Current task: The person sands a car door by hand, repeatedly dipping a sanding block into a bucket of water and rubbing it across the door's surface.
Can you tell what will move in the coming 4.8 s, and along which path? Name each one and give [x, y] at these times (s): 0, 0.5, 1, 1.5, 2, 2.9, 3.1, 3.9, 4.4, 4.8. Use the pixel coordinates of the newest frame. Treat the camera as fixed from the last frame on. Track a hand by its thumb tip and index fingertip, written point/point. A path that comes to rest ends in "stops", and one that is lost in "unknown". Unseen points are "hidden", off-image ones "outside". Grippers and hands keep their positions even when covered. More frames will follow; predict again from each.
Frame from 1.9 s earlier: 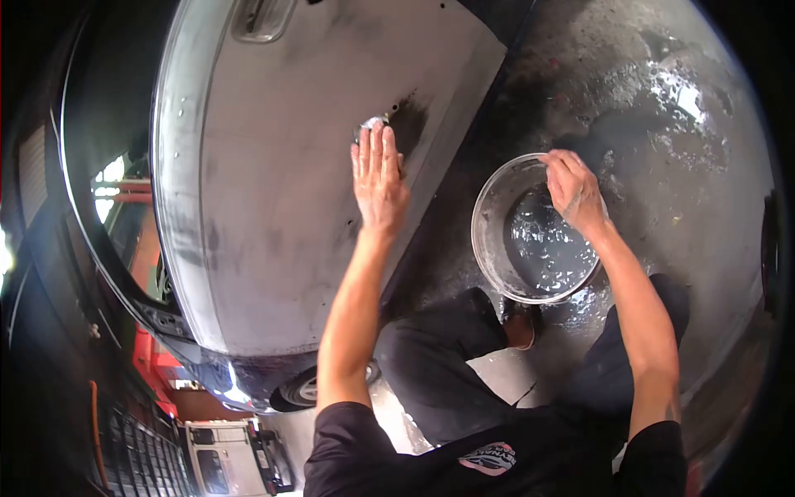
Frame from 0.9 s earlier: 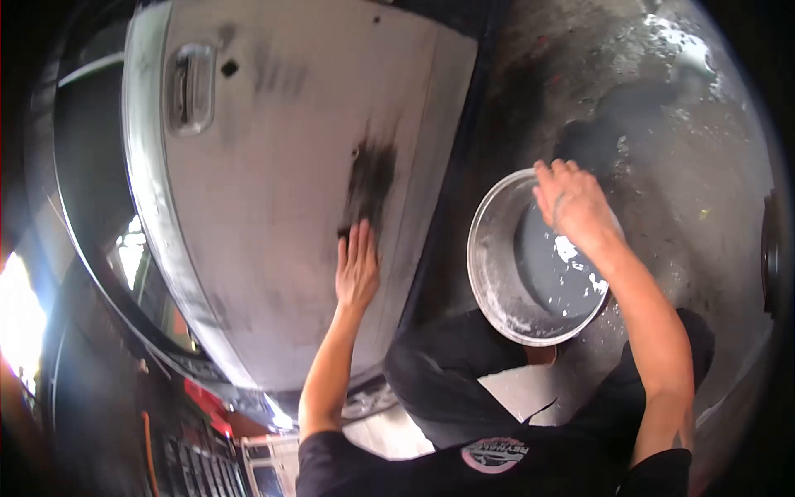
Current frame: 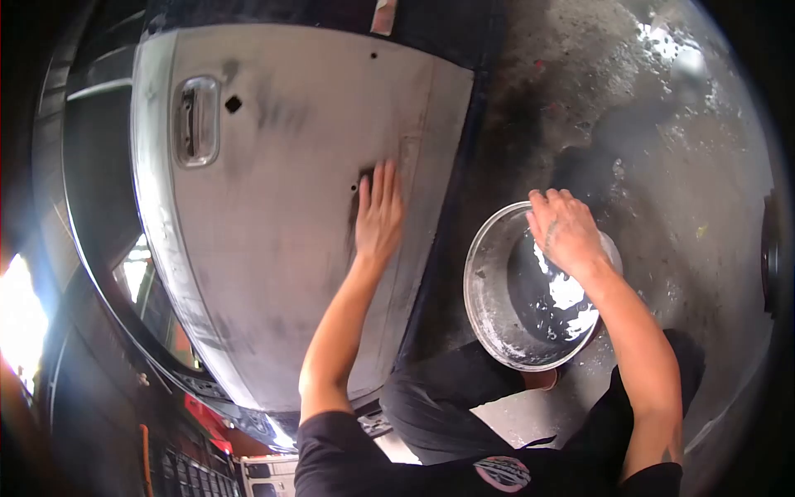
dark sanding block: [374, 178] [391, 179] [408, 136] [418, 99] [413, 115] [408, 123] [420, 74] [369, 299] [363, 334] [367, 328]
left hand: [399, 200]/[392, 173] [422, 196]/[412, 168] [440, 161]/[428, 131] [450, 128]/[435, 100] [444, 142]/[431, 113] [441, 147]/[429, 118] [450, 106]/[440, 78] [385, 313]/[381, 294] [380, 345]/[374, 326] [383, 341]/[378, 322]
right hand: [535, 213]/[540, 203] [542, 204]/[546, 199] [542, 212]/[546, 208] [541, 206]/[546, 202] [543, 208]/[546, 205] [546, 206]/[548, 203] [543, 203]/[548, 202] [529, 214]/[533, 199] [528, 213]/[528, 192] [527, 214]/[528, 194]

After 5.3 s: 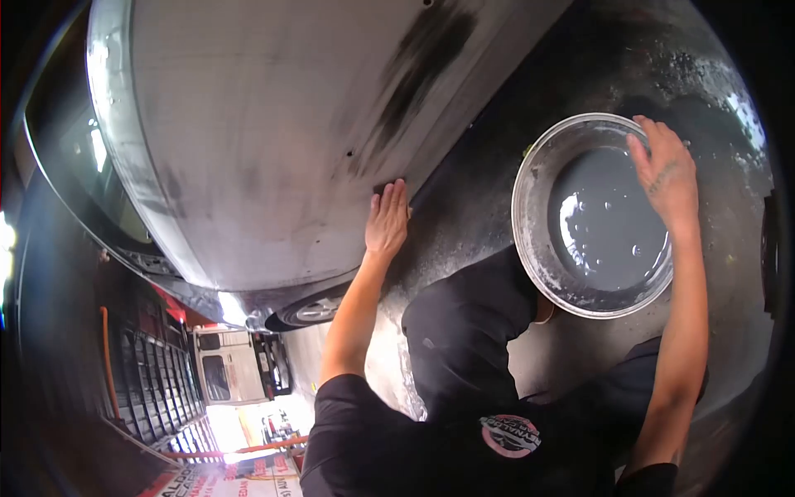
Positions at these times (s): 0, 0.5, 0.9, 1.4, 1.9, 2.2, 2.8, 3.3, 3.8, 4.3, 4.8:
dark sanding block: [386, 191] [400, 173] [405, 173] [400, 157] [425, 140] [398, 178] [422, 93] [397, 101] [362, 127] [364, 149] [346, 181]
left hand: [416, 200]/[408, 174] [434, 193]/[419, 165] [433, 194]/[422, 166] [432, 174]/[421, 146] [459, 161]/[444, 131] [429, 195]/[416, 166] [453, 120]/[447, 84] [431, 133]/[425, 98] [399, 156]/[384, 122] [392, 174]/[386, 143] [383, 200]/[364, 172]

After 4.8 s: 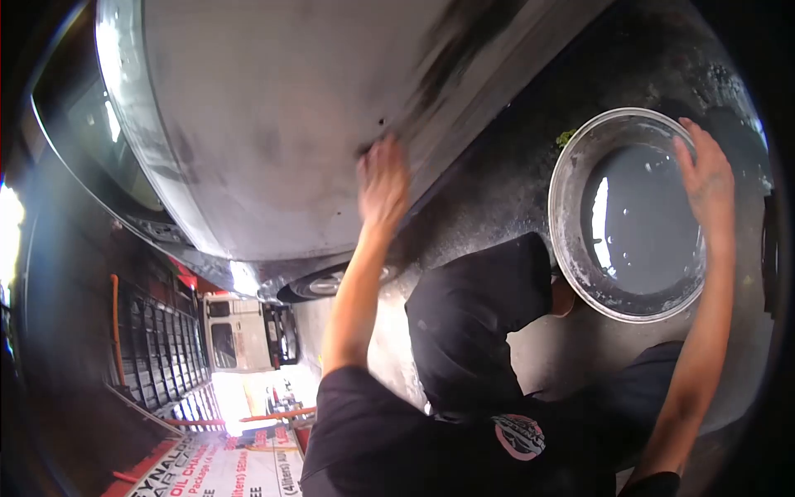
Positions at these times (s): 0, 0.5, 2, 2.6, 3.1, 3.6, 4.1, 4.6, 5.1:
dark sanding block: [374, 152] [358, 174] [386, 143] [446, 66] [446, 74] [417, 74] [435, 106] [436, 110] [435, 74]
left hand: [412, 174]/[394, 143] [391, 193]/[375, 167] [421, 164]/[407, 135] [488, 93]/[472, 56] [474, 115]/[460, 79] [456, 108]/[450, 70] [455, 135]/[458, 104] [451, 142]/[457, 111] [458, 109]/[463, 74]

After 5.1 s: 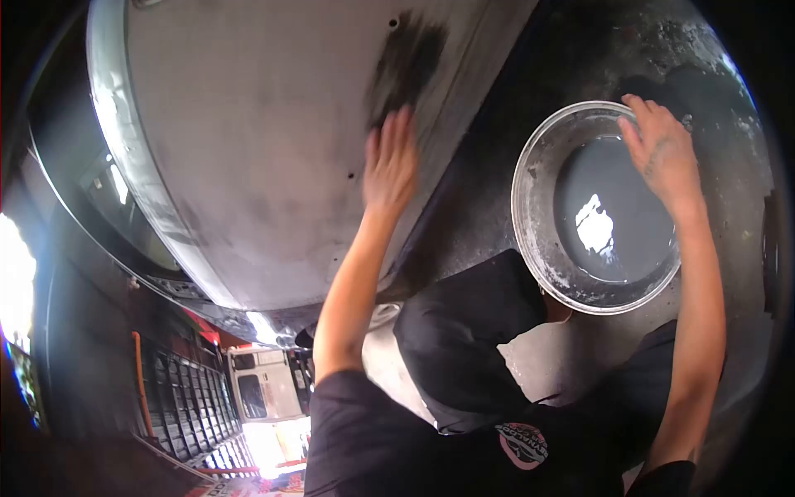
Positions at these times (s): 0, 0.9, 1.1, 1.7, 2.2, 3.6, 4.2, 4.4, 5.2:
dark sanding block: [386, 125] [388, 13] [325, 174] [381, 61] [409, 45] [603, 199] [412, 41] [362, 138] outside
left hand: [413, 152]/[410, 120] [428, 63]/[407, 25] [369, 175]/[349, 147] [425, 91]/[407, 55] [448, 78]/[436, 40] [600, 205]/[611, 195] [446, 87]/[448, 43] [398, 158]/[392, 123] [457, 34]/outside
right hand: [629, 118]/[633, 102] [630, 122]/[635, 105] [630, 121]/[636, 108] [633, 125]/[637, 109] [635, 125]/[642, 118] [632, 119]/[638, 114] [630, 122]/[639, 117] [634, 121]/[640, 120] [637, 116]/[645, 113]

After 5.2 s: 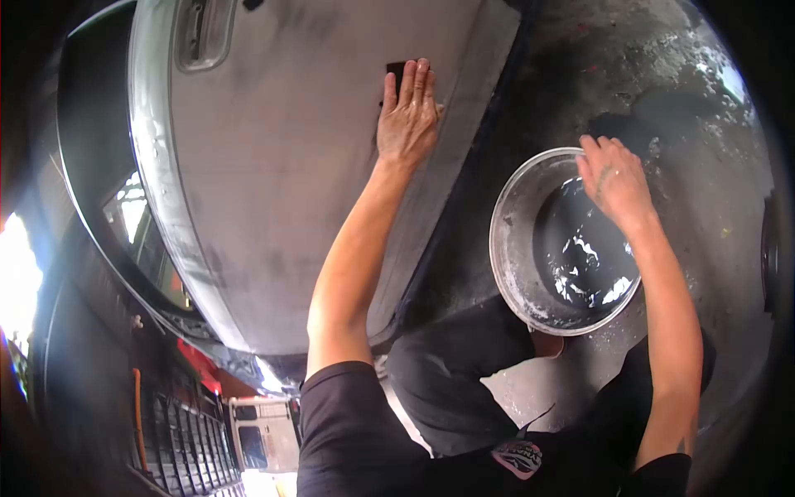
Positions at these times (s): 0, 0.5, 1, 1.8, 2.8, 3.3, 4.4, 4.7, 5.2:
dark sanding block: [401, 73] [385, 96] [370, 125] [383, 104] [388, 88] [392, 100] [389, 211] [442, 92] [504, 213]
left hand: [435, 109]/[425, 77] [422, 132]/[407, 99] [414, 149]/[396, 116] [435, 119]/[410, 89] [432, 113]/[410, 79] [435, 126]/[419, 95] [408, 234]/[405, 209] [470, 123]/[464, 95] [499, 230]/[512, 196]
right hand: [585, 156]/[593, 151] [582, 166]/[589, 159] [583, 160]/[591, 152] [581, 159]/[589, 153] [583, 155]/[591, 146] [584, 154]/[591, 146] [581, 160]/[588, 153] [587, 153]/[593, 147] [562, 186]/[555, 159]

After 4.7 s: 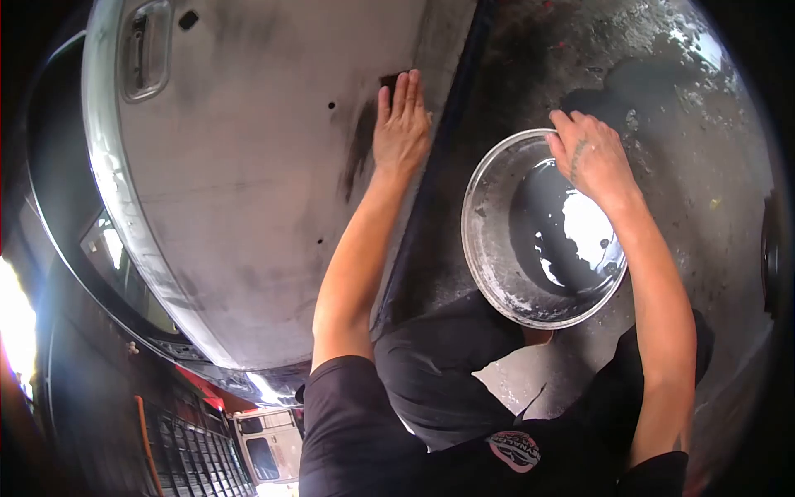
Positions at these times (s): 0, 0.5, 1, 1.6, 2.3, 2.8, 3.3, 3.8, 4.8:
dark sanding block: [395, 84] [471, 206] [573, 225] [513, 214] [530, 181] [563, 208] [435, 213] [300, 225] [363, 173]
left hand: [428, 114]/[419, 85] [467, 225]/[478, 187] [569, 234]/[573, 223] [493, 217]/[500, 207] [539, 212]/[548, 212] [150, 290]/[139, 284] [145, 273]/[133, 268] [150, 272]/[130, 268] [149, 286]/[148, 280]
right hand: [557, 133]/[564, 126] [532, 172]/[522, 143] [537, 200]/[526, 175] [542, 200]/[539, 187] [537, 181]/[529, 159] [564, 212]/[559, 194] [383, 160]/[399, 115] [300, 238]/[293, 209] [344, 191]/[377, 160]

